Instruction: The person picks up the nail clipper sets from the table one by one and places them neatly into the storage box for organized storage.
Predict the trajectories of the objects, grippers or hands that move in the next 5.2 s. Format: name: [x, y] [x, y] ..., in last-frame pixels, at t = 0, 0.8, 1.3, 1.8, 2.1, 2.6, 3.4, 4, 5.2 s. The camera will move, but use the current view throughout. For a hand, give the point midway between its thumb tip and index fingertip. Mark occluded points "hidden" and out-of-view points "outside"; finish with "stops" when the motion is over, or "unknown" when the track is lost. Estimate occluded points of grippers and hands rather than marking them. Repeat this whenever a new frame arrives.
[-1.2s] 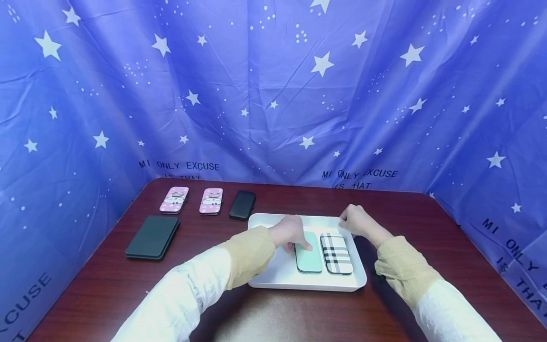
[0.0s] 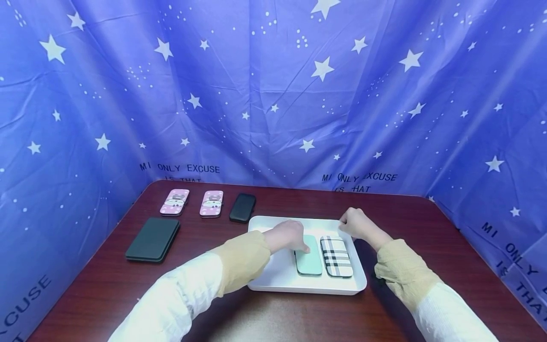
left hand: [311, 244] [308, 243] [299, 230] [284, 226] [271, 222] [245, 221] [207, 215] [179, 210] [153, 221]

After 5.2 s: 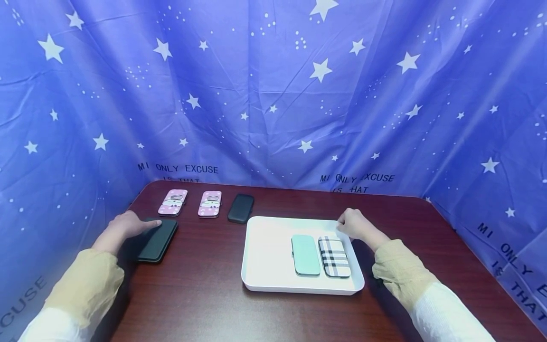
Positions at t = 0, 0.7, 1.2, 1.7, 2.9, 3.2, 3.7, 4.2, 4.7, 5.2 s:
large dark green nail clipper case: [153, 241] [153, 241] [153, 241] [153, 240] [151, 240] [152, 239] [160, 229] [168, 220] [179, 217] [195, 216]

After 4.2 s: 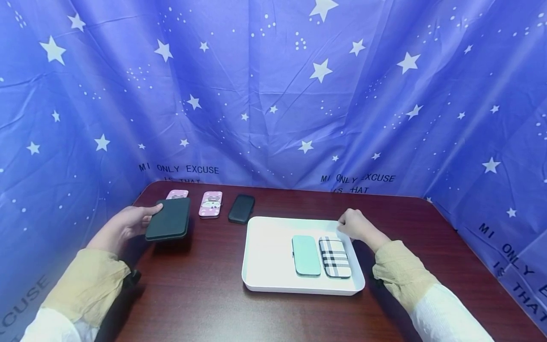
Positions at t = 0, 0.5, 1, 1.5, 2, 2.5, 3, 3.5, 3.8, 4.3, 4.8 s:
large dark green nail clipper case: [168, 219] [178, 216] [193, 215] [209, 215] [225, 216] [238, 219] [248, 225] [256, 233] [262, 237] [269, 241] [272, 243]
left hand: [169, 210] [180, 205] [193, 205] [210, 204] [225, 204] [239, 207] [248, 213] [255, 221] [260, 224] [267, 226] [272, 226]

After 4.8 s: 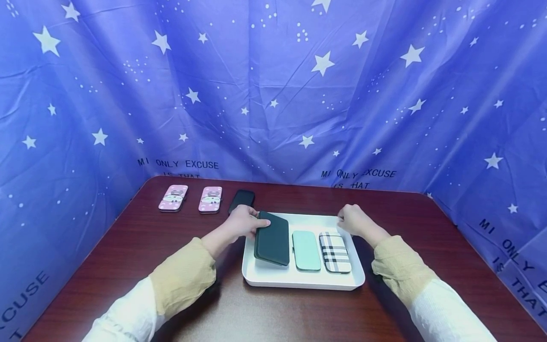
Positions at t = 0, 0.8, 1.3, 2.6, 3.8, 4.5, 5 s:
left hand: [272, 221] [274, 223] [274, 228] [277, 228] stops

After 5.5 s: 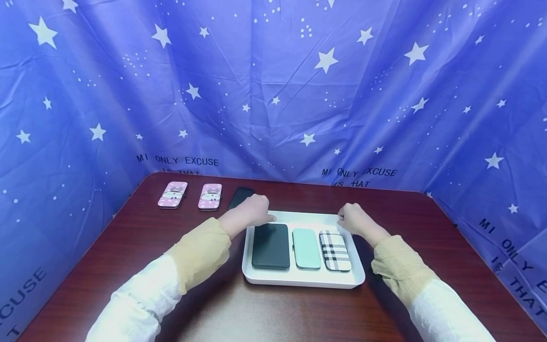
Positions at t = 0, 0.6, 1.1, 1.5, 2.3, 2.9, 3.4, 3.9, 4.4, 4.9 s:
left hand: [277, 220] [265, 193] [262, 188] [259, 188] [250, 192] [249, 194] [249, 194] [250, 194] [248, 193] [244, 195]

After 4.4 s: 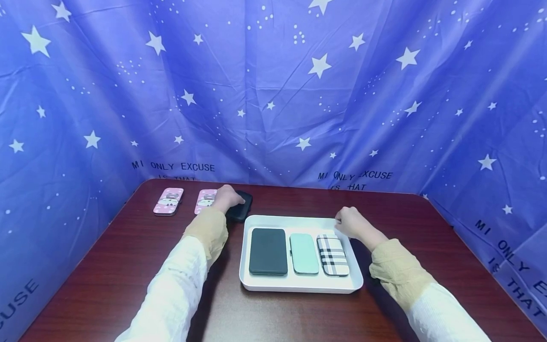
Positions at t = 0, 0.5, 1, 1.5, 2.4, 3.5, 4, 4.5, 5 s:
small black nail clipper case: [239, 207] [239, 206] [239, 205] [240, 202] [249, 196] [261, 193] [271, 197] [283, 204] [294, 212]
left hand: [244, 198] [240, 200] [239, 199] [239, 196] [249, 190] [262, 189] [271, 192] [284, 198] [294, 205]

